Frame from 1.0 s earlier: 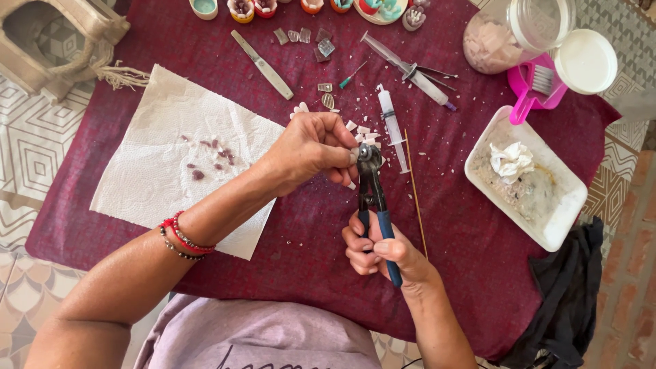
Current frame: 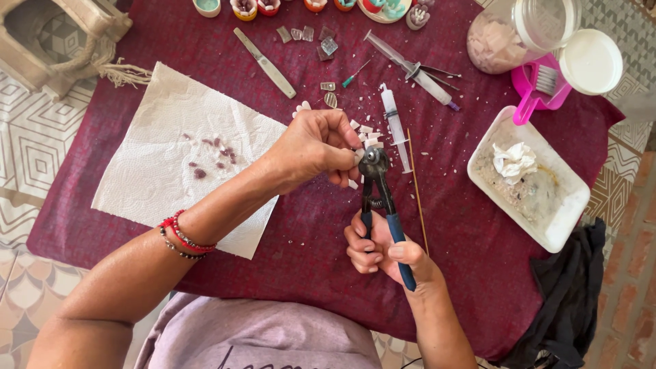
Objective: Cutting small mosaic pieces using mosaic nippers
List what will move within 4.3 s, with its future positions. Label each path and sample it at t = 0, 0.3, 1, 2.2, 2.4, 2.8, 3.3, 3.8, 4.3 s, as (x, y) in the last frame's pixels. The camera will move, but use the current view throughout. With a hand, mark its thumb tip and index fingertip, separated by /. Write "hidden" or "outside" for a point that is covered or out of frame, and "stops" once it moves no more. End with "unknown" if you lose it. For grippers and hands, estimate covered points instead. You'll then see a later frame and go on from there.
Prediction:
small pale pink mosaic piece: (360, 154) (359, 154) (356, 153) (362, 146) (360, 140) (353, 128) (362, 146) (357, 151) (355, 152)
left hand: (357, 162)/(360, 148) (355, 162)/(362, 148) (352, 160)/(358, 145) (359, 149)/(359, 140) (353, 146)/(357, 133) (349, 135)/(358, 127) (358, 152)/(363, 139) (357, 159)/(357, 147) (353, 160)/(356, 147)
right hand: (388, 258)/(356, 232) (384, 258)/(358, 232) (369, 246)/(362, 231) (397, 244)/(363, 224) (398, 245)/(364, 223) (402, 245)/(367, 222) (394, 248)/(364, 222) (384, 250)/(359, 228) (375, 248)/(359, 228)

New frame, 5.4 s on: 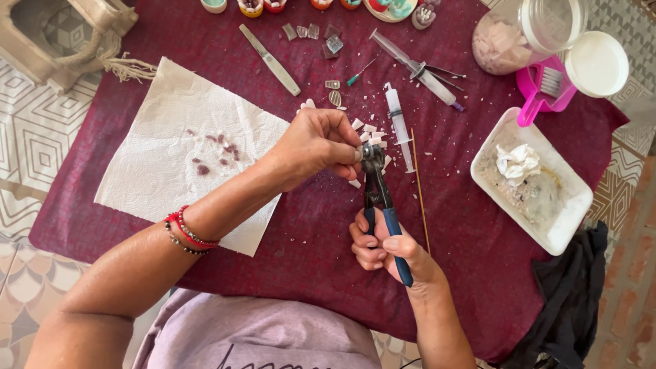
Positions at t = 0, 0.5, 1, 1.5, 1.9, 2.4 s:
right hand: (382, 248)/(359, 227) (370, 239)/(362, 226) (385, 246)/(359, 225) (382, 248)/(358, 227) (376, 247)/(358, 227) (373, 244)/(366, 231)

